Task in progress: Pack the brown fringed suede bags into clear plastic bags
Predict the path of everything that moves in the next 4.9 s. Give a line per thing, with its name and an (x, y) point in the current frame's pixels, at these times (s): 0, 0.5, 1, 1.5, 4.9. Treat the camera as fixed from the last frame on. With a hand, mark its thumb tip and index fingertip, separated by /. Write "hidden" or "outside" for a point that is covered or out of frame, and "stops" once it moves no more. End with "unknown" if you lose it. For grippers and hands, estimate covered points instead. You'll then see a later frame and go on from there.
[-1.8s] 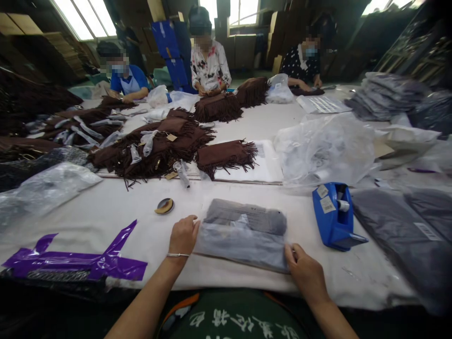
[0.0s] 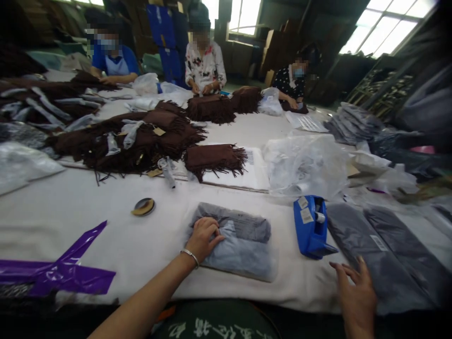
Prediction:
left hand: (223, 237)/(219, 237) (222, 237)/(217, 237) (201, 235)/(199, 235) (201, 233)/(198, 234) (175, 142)/(176, 139)
right hand: (339, 262)/(358, 254) (240, 237)/(227, 214) (220, 228)/(222, 234) unknown

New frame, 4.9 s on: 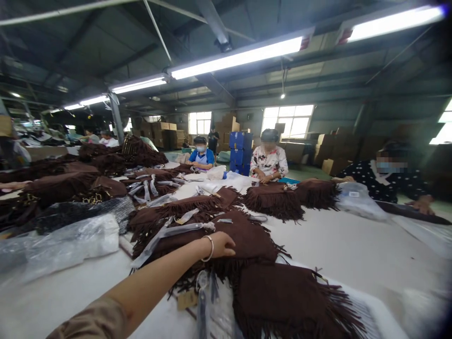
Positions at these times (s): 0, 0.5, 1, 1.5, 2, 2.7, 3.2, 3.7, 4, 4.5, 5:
brown fringed suede bag: (244, 235) (244, 239) outside hidden hidden hidden hidden hidden hidden hidden hidden
left hand: (232, 251)/(234, 246) (241, 228)/(238, 224) outside unknown

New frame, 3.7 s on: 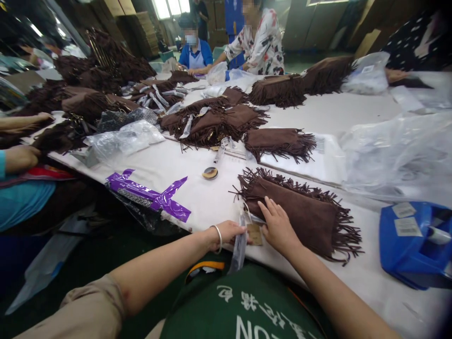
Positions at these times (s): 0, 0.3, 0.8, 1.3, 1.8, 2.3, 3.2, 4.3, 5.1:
brown fringed suede bag: (297, 213) (294, 212) (294, 212) (294, 208) (294, 209) (287, 212) (295, 215) (290, 216) (289, 218)
left hand: (252, 229)/(251, 237) (246, 228)/(247, 236) (238, 223)/(243, 231) (260, 230)/(260, 236) (234, 211)/(240, 219) (245, 192)/(259, 196) (292, 242)/(302, 219) (308, 262)/(324, 257) (262, 175)/(267, 189)
right hand: (267, 223)/(258, 203) (254, 239)/(257, 231) (260, 235)/(258, 233) (278, 212)/(281, 199) (271, 222)/(263, 206) (285, 236)/(263, 219) (309, 262)/(303, 243) (321, 220)/(319, 204) (328, 197)/(317, 203)

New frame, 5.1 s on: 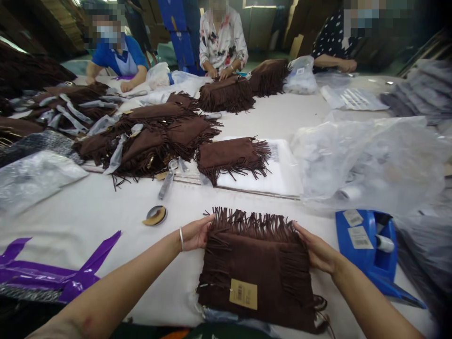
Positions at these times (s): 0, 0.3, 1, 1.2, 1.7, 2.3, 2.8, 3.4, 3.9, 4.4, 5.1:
brown fringed suede bag: (256, 269) (255, 265) (256, 275) (258, 276) (254, 276) (249, 280) (255, 275) (254, 280) (252, 263) stops
left hand: (217, 216)/(227, 230) (242, 204)/(249, 220) (248, 312)/(263, 289) (248, 311)/(262, 290) (211, 290)/(218, 279) (203, 287)/(211, 276) (215, 297)/(217, 271) (202, 291)/(206, 270) (162, 249)/(165, 237) (154, 220)/(154, 223) (243, 187)/(244, 190)
right hand: (292, 226)/(282, 235) (271, 210)/(261, 222) (337, 335)/(323, 307) (338, 331)/(325, 302) (323, 317)/(324, 320) (318, 308)/(302, 280) (340, 319)/(325, 298) (332, 320)/(326, 302) (339, 295)/(322, 284) (315, 265)/(309, 254) (244, 257)/(236, 240)

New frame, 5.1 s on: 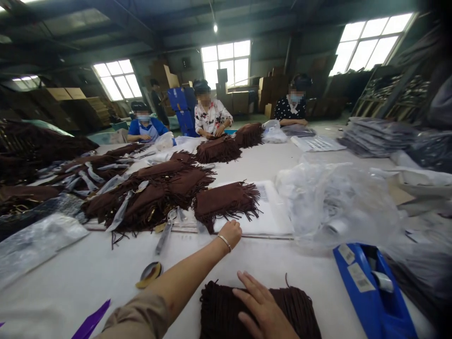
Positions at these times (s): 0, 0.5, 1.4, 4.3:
brown fringed suede bag: (258, 315) (258, 315) (258, 315) outside
large clear plastic bag: (258, 209) (255, 207) (256, 242) outside
left hand: (238, 231)/(240, 234) (238, 220)/(238, 222) (251, 252)/(249, 243) (150, 325)/outside
right hand: (243, 317)/(234, 294) (242, 220)/(241, 221) (295, 246)/(282, 239) unknown

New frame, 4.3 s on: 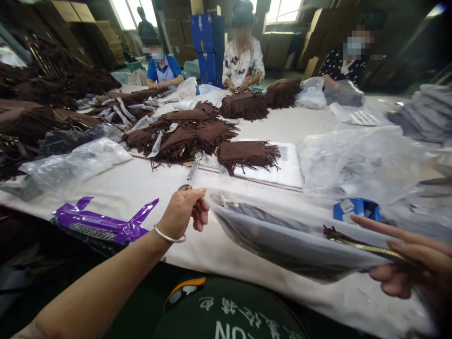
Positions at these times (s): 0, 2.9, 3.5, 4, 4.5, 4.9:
brown fringed suede bag: (297, 245) (261, 209) stops
small clear printed plastic bag: hidden hidden hidden (330, 234) (293, 229) (291, 228)

